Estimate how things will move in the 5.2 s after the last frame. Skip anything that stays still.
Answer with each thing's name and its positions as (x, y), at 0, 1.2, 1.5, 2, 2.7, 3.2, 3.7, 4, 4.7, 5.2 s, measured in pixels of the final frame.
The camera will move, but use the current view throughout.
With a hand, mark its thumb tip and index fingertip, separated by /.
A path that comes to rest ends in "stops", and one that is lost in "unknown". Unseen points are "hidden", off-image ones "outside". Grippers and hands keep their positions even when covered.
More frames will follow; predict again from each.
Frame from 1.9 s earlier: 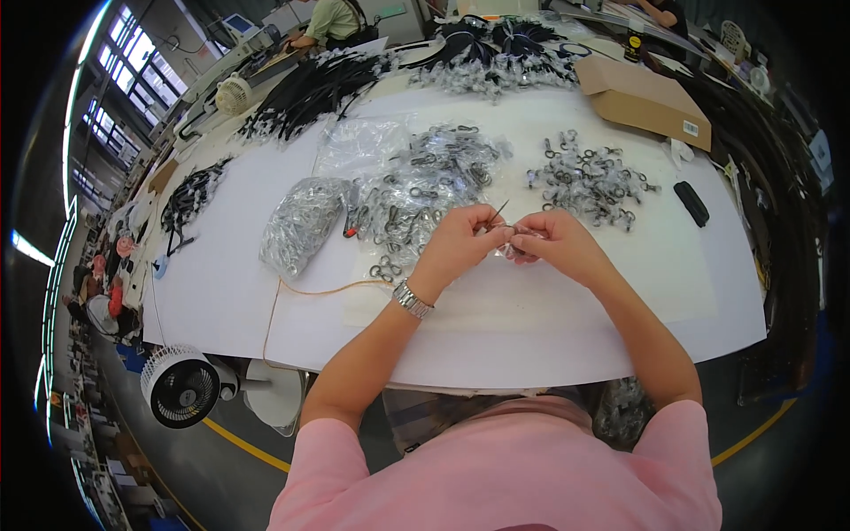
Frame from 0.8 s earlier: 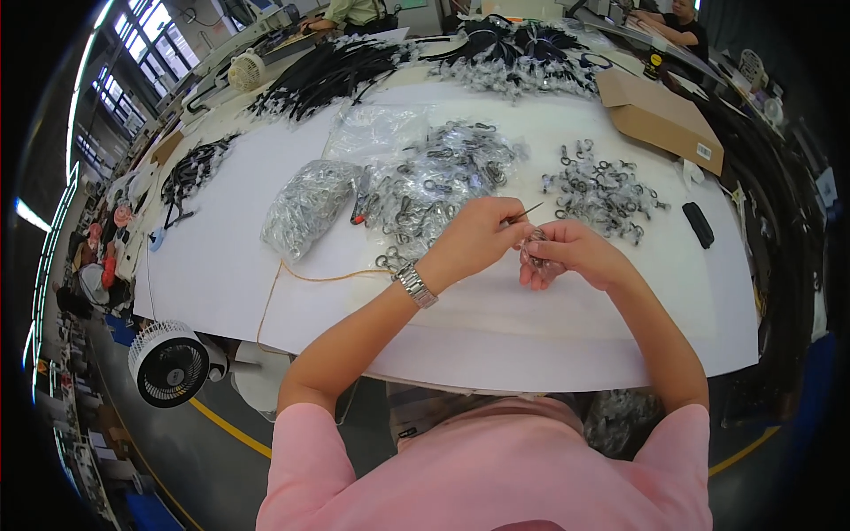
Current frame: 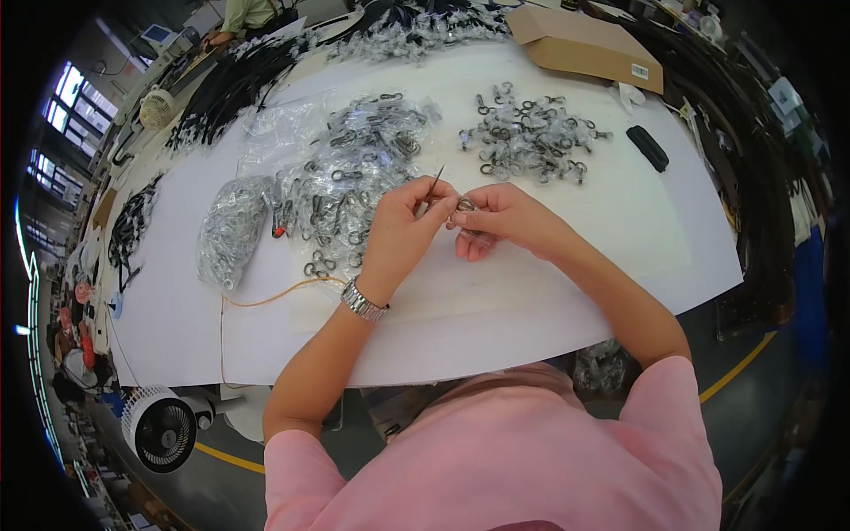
awl with yellow handle and cord: (424, 204) (446, 218) (434, 212) (439, 217) (419, 205) (429, 218) (433, 210) (460, 198) (422, 197) (425, 209)
metal swivel clasp: (466, 211) (475, 201) (463, 194) (471, 205) (464, 198) (469, 202) (465, 193) (485, 185) (468, 211) (464, 213)
small clear plastic sleeve: (466, 223) (470, 195) (459, 185) (468, 191) (475, 183) (478, 183) (467, 185) (465, 188) (460, 196) (451, 204)
left hand: (453, 198)/(454, 200) (474, 210)/(480, 225) (464, 205)/(472, 212) (471, 213)/(474, 214) (451, 192)/(459, 193) (461, 205)/(461, 190) (456, 198)/(449, 178) (479, 194)/(478, 178) (453, 187)/(465, 188) (455, 202)/(455, 207)
right hand: (459, 212)/(462, 229) (482, 169)/(452, 178) (479, 172)/(452, 178) (479, 178)/(455, 193) (494, 163)/(471, 177) (496, 167)/(470, 176) (486, 173)/(462, 178) (500, 178)/(480, 179) (464, 188)/(458, 209) (465, 220)/(464, 228)

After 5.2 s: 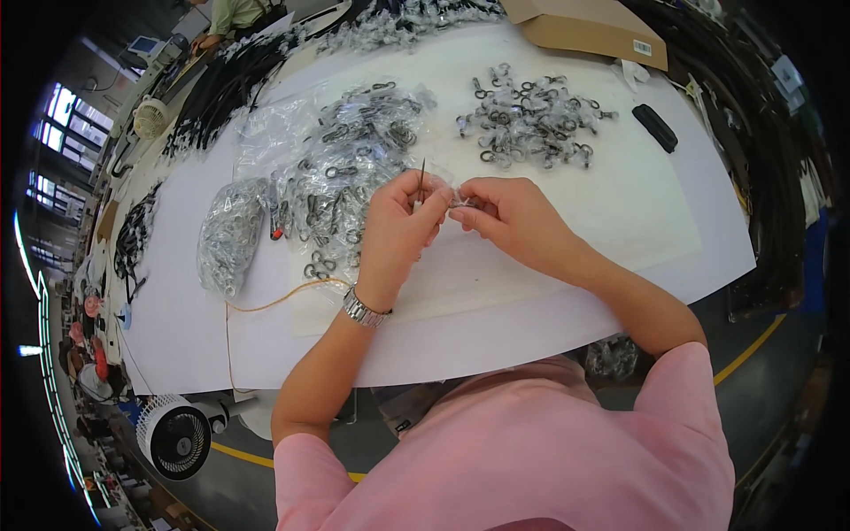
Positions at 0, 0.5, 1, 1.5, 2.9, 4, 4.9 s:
awl with yellow handle and cord: (418, 200) (381, 202) (410, 195) (435, 190) (419, 176) (349, 156) (381, 178)
small clear plastic sleeve: (445, 192) (429, 181) (444, 194) (453, 196) hidden hidden hidden
metal swivel clasp: hidden hidden hidden hidden hidden (421, 193) (414, 169)
left hand: (449, 191)/(450, 196) (390, 163)/(404, 161) (447, 194)/(448, 179) (432, 191)/(452, 165) (427, 172)/(436, 167) (357, 143)/(375, 140) (408, 162)/(412, 175)
right hand: (460, 209)/(460, 217) (460, 199)/(463, 215) (461, 200)/(466, 219) (466, 196)/(470, 208) (518, 127)/(495, 128) (441, 193)/(442, 180) (437, 163)/(433, 171)

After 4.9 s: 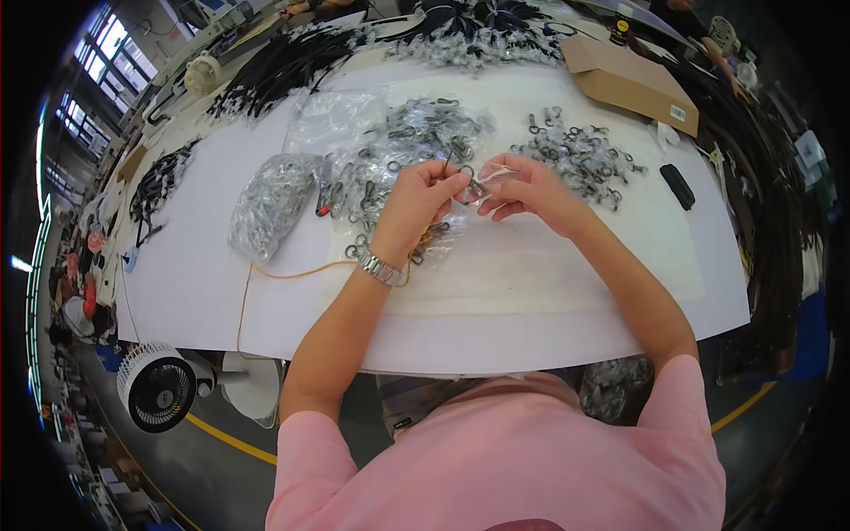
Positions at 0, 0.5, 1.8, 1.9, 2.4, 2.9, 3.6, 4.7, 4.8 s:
awl with yellow handle and cord: (440, 183) (478, 214) (475, 213) (477, 213) (471, 198) (476, 213) (488, 222) (460, 211) (459, 209)
metal swivel clasp: (471, 182) (508, 213) (506, 225) (506, 227) (526, 177) (509, 210) (505, 236) (489, 218) (499, 213)
small clear plastic sleeve: (475, 190) (508, 220) (503, 233) (503, 234) (516, 195) (511, 221) (509, 211) (522, 184) (518, 183)
left hand: (468, 174)/(467, 187) (498, 211)/(483, 226) (503, 211)/(497, 219) (503, 209)/(497, 218) (493, 183)/(495, 192) (502, 205)/(509, 207) (512, 220)/(521, 229) (499, 208)/(506, 213) (497, 203)/(505, 203)
right hand: (494, 181)/(488, 188) (506, 220)/(507, 225) (500, 229)/(498, 250) (500, 227)/(498, 248) (523, 165)/(500, 176) (516, 180)/(487, 188) (524, 183)/(490, 192) (542, 170)/(522, 176) (539, 168)/(519, 173)

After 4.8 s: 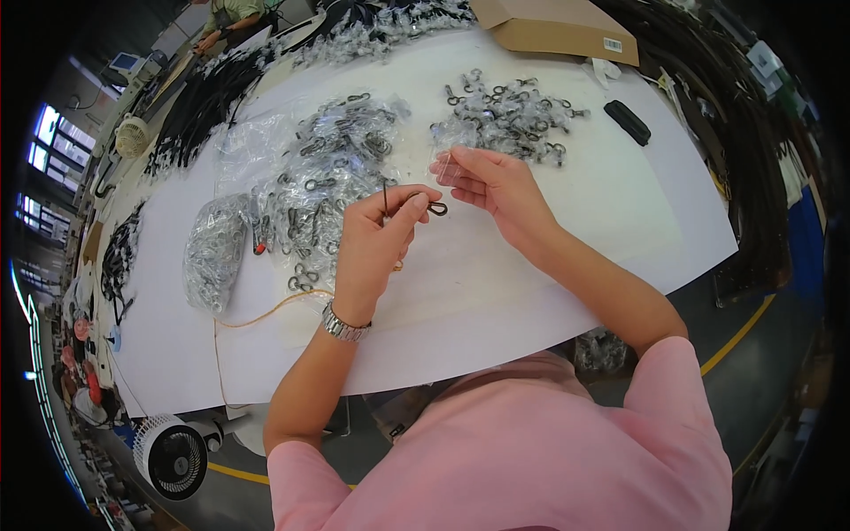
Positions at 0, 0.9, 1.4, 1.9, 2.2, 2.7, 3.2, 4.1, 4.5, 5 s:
awl with yellow handle and cord: (386, 215) (389, 218) (396, 215) (396, 208) (394, 205) (406, 212) (380, 203) (424, 196) (337, 174) (346, 170)
metal swivel clasp: (430, 207) (433, 187) (435, 184) (440, 185) (438, 218) (431, 208) (427, 210) (431, 196) hidden hidden
small clear plastic sleeve: (446, 169) (441, 174) (440, 174) (437, 165) (426, 186) (423, 204) (411, 203) (430, 193) hidden hidden
left hand: (424, 198)/(436, 194) (427, 197)/(421, 206) (427, 192)/(427, 207) (422, 190)/(435, 211) (418, 190)/(430, 197) (426, 199)/(422, 197) (407, 194)/(412, 191) (422, 201)/(432, 183) (348, 160)/(365, 159) (355, 157)/(372, 159)
right hand: (464, 146)/(446, 156) (461, 156)/(439, 162) (444, 180)/(429, 177) (446, 180)/(430, 164) (436, 202)/(420, 181) (436, 216)/(428, 201) (441, 214)/(440, 210) (438, 201)/(436, 216) (469, 137)/(450, 146) (410, 180)/(411, 172)

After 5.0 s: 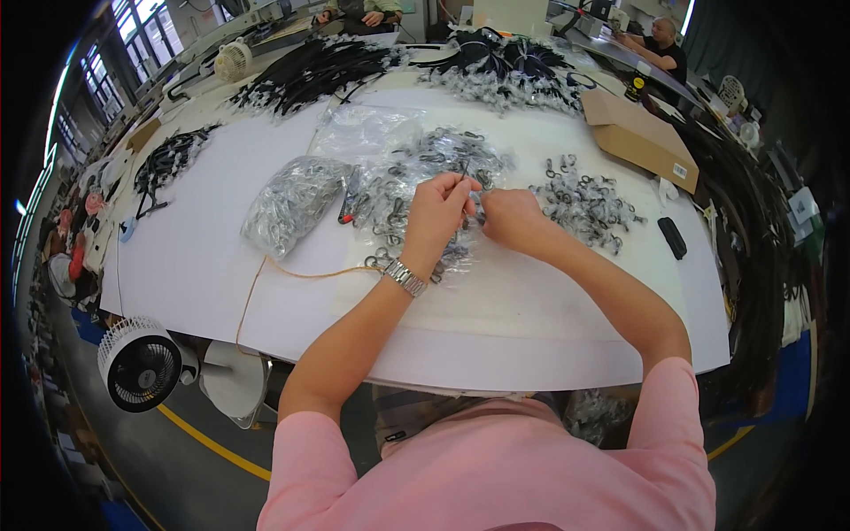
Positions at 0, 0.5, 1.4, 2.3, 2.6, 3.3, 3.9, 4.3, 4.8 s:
awl with yellow handle and cord: (457, 187) (454, 185) (470, 223) (483, 227) (497, 236) (484, 230) (491, 226) (492, 231) (503, 242)
metal swivel clasp: hidden (496, 199) (493, 235) (505, 239) (515, 251) (502, 255) (509, 251) (537, 221) (526, 232)
small clear plastic sleeve: hidden (498, 211) (492, 252) (501, 242) (514, 255) (501, 268) (513, 263) (534, 233) (523, 238)
left hand: (470, 180)/(480, 189) (476, 179)/(476, 184) (494, 222)/(486, 239) (509, 225)/(493, 244) (514, 233)/(492, 243) (504, 231)/(491, 236) (516, 226)/(512, 237) (517, 220)/(514, 227) (531, 242)/(531, 251)
right hand: (491, 220)/(493, 214) (504, 204)/(502, 207) (497, 238)/(497, 244) (512, 239)/(513, 248) (515, 246)/(511, 256) (500, 255)/(498, 272) (513, 245)/(509, 264) (544, 207)/(524, 213) (538, 209)/(507, 215)

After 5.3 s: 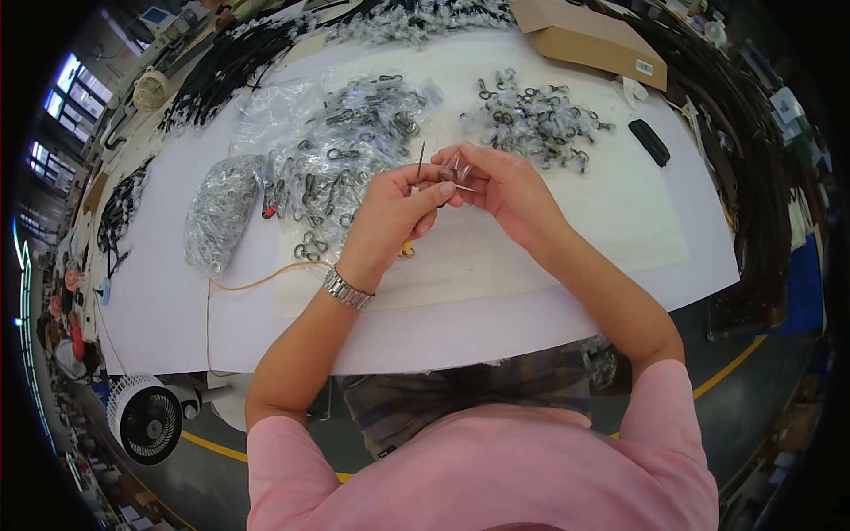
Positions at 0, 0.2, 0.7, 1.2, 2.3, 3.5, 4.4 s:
awl with yellow handle and cord: (416, 186) (405, 182) (385, 177) (402, 181) (397, 174) (428, 173) (366, 139)
small clear plastic sleeve: (457, 174) (460, 161) (458, 162) (450, 155) (420, 159) (434, 173) hidden
left hand: (449, 180)/(453, 181) (442, 175)/(445, 173) (424, 162)/(432, 159) (442, 173)/(438, 182) (431, 164)/(434, 167) (430, 175)/(441, 161) (377, 128)/(389, 128)
right hand: (469, 144)/(447, 161) (478, 137)/(461, 158) (474, 142)/(451, 150) (471, 146)/(443, 149) (451, 171)/(435, 193) (455, 168)/(449, 182) (438, 166)/(444, 168)

